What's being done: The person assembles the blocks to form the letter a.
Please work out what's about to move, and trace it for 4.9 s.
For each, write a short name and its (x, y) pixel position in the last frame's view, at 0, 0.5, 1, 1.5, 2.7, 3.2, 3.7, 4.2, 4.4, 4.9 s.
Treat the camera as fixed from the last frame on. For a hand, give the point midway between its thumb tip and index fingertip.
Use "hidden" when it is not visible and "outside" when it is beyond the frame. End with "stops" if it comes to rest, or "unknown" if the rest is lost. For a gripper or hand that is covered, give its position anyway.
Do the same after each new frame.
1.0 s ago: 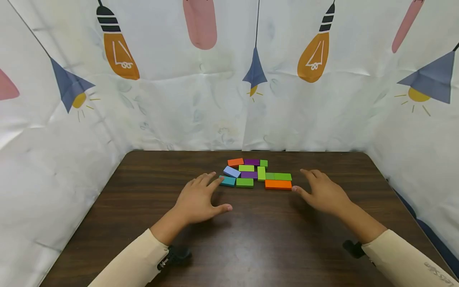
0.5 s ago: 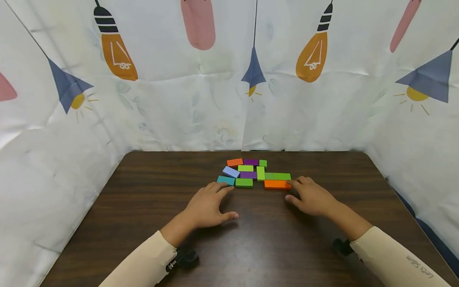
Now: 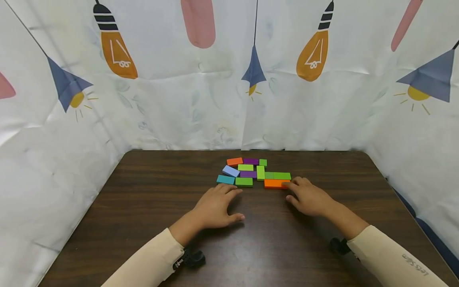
long orange block: (277, 183) (277, 185) (276, 187) (278, 194) (275, 194) stops
left hand: (237, 205) (243, 205) (247, 206) (252, 208) (267, 205) stops
right hand: (280, 193) (280, 195) (279, 196) (275, 199) (272, 198) (268, 196) (268, 182) (265, 178) (264, 177) (265, 174)

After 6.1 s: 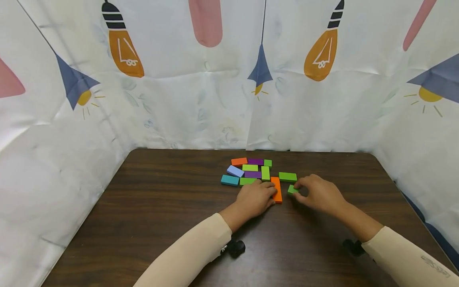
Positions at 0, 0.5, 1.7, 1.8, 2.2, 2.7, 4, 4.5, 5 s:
small green cube: (293, 190) (289, 201) (277, 205) stops
green rectangular block: (247, 181) (247, 181) (247, 181) (247, 181) (247, 181) (247, 181) (256, 182) (256, 186) (256, 191)
violet rectangular block: (252, 175) (252, 175) (252, 175) (252, 175) (252, 175) (252, 175) (258, 175) (258, 179) (259, 184)
left hand: (270, 199) (270, 198) (270, 196) (270, 196) (270, 196) (271, 196) (251, 182) (251, 187) (252, 191)
right hand: (290, 195) (286, 207) (277, 212) (277, 212) (276, 200) (270, 197) stops

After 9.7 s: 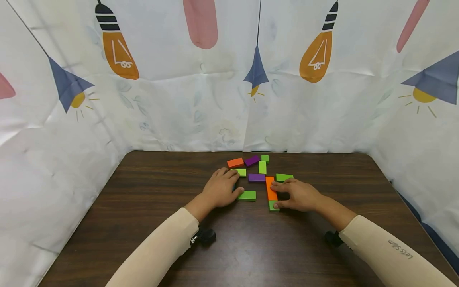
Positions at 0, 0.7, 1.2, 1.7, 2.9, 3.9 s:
left hand: (235, 183) (237, 184) (237, 185) (240, 192) (242, 197) (242, 197)

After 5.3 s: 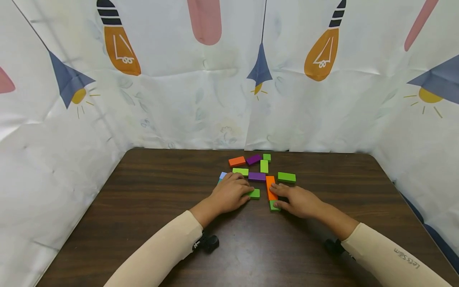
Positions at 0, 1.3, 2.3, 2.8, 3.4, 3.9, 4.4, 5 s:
left hand: (246, 195) (268, 207) (263, 197) (256, 188) (242, 181) (243, 182) (243, 183) (245, 185)

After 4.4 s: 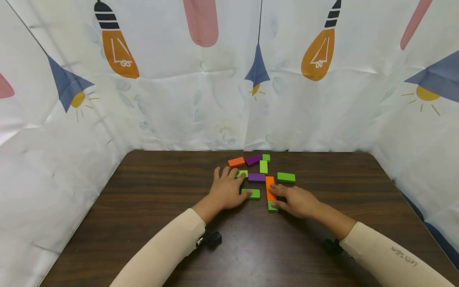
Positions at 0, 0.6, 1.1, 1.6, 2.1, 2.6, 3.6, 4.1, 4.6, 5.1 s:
green rectangular block: (251, 194) (251, 194) (253, 196) (250, 199) (249, 199) (253, 201) (265, 221) (270, 224) (274, 221) (276, 221)
left hand: (242, 183) (245, 186) (244, 195) (247, 202) (243, 201) (246, 204) (259, 225) (263, 228) (267, 226) (269, 227)

